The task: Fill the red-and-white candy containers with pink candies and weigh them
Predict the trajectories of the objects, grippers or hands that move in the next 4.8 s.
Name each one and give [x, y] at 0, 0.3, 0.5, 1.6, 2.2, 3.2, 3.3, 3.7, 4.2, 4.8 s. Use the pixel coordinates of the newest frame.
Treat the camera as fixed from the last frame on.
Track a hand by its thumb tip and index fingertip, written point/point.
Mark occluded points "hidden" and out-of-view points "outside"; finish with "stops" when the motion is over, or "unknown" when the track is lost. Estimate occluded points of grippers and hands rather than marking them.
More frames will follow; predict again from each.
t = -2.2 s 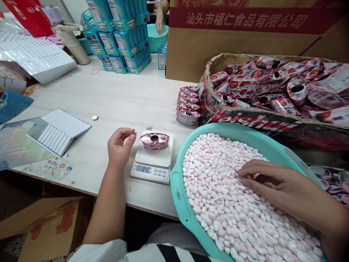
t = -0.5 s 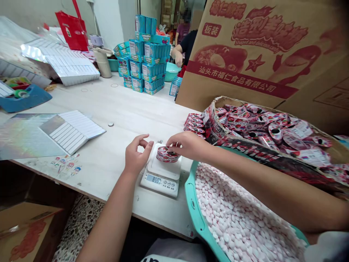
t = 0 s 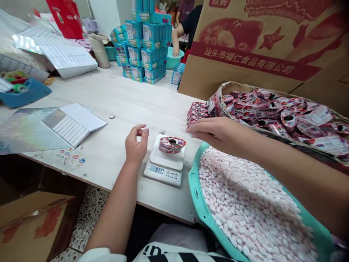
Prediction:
red-and-white candy container: [172, 145] [172, 145] [172, 145] [200, 131] stops
left hand: [147, 130]/[146, 126] [143, 128]/[145, 125] [145, 127]/[147, 126] [202, 134]/[203, 126] [203, 104]/[199, 103] [202, 115]/[197, 115] [202, 115]/[197, 115] [202, 106]/[195, 107] [200, 105]/[196, 104] [199, 105]/[196, 104]
right hand: [195, 136]/[186, 138] [245, 198]/[231, 181] [238, 193]/[230, 182] [253, 192]/[245, 182] [254, 186]/[247, 176] [254, 189]/[245, 176] [253, 189]/[244, 176] [253, 189]/[244, 177] [255, 188]/[246, 176] [254, 187]/[246, 175]

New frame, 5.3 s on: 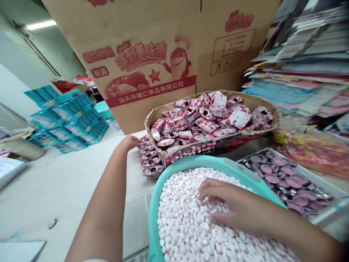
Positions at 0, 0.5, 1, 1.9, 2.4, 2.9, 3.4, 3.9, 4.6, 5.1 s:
red-and-white candy container: hidden hidden hidden hidden hidden [184, 136] [155, 205] [171, 201] [179, 200] [180, 206]
handful of pink candies: hidden hidden hidden hidden hidden hidden hidden hidden [207, 222] [211, 201]
left hand: [143, 141]/[141, 142] [148, 154]/[144, 153] [148, 155]/[144, 153] [149, 169]/[148, 166] unknown

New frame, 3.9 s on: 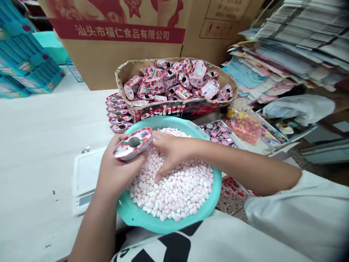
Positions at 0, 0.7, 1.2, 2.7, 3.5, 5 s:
red-and-white candy container: [134, 144] [141, 145] [142, 149] [149, 153] [146, 156] [144, 154]
handful of pink candies: hidden [162, 162] [168, 145] [156, 133] [153, 140] [168, 150]
left hand: [146, 151]/[133, 140] [144, 152]/[145, 139] [144, 155]/[144, 141] [149, 161]/[156, 150] [150, 161]/[155, 147] [146, 158]/[152, 146]
right hand: [160, 178]/[139, 141] [164, 178]/[153, 160] [159, 151]/[159, 151] [146, 117]/[157, 118] [157, 114]/[159, 120] [151, 152]/[146, 145]

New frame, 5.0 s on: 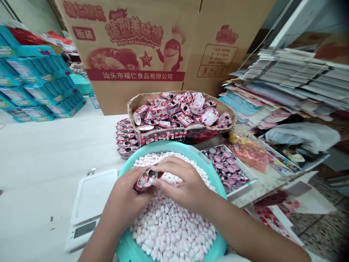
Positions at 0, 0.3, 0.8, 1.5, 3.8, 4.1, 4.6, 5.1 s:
red-and-white candy container: [147, 180] [149, 178] [147, 174] [151, 178] [92, 187] stops
handful of pink candies: [171, 178] [174, 171] hidden hidden hidden hidden hidden hidden
left hand: [150, 184]/[156, 172] [153, 183]/[156, 170] [154, 182]/[153, 170] [150, 184]/[155, 171] [135, 215]/[136, 206] [139, 206]/[140, 208] [141, 209]/[146, 213] [144, 207]/[149, 205]
right hand: [155, 180]/[151, 172] [159, 170]/[156, 164] [172, 186]/[166, 187] [160, 179]/[151, 176] [170, 126]/[171, 121] [169, 127]/[169, 122] [168, 125]/[170, 123] [166, 125]/[169, 124]

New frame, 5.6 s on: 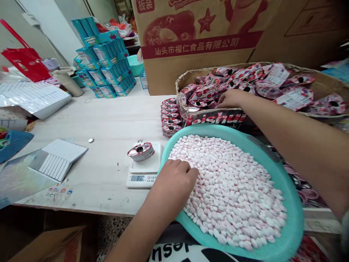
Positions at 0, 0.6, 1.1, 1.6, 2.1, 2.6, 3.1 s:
left hand: [189, 177]/[193, 179] [140, 148]/[142, 145] [144, 147]/[144, 147] [142, 147]/[141, 146] [193, 187]/[194, 180] [145, 155]/[139, 137] [149, 151]/[149, 141]

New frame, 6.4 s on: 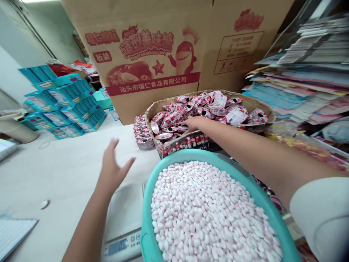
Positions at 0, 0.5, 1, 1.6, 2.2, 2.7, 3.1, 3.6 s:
red-and-white candy container: hidden hidden [185, 148] [167, 188] [173, 189] [176, 192] [173, 196] [171, 193]
handful of pink candies: hidden hidden hidden hidden [198, 206] [206, 179] [188, 186] [183, 185]
right hand: [184, 136]/[180, 125] [180, 129]/[184, 126] [192, 155]/[189, 145] [211, 259]/[181, 192] [200, 221]/[187, 203] [196, 188]/[192, 184] [191, 192]/[179, 190] [189, 193]/[170, 188]

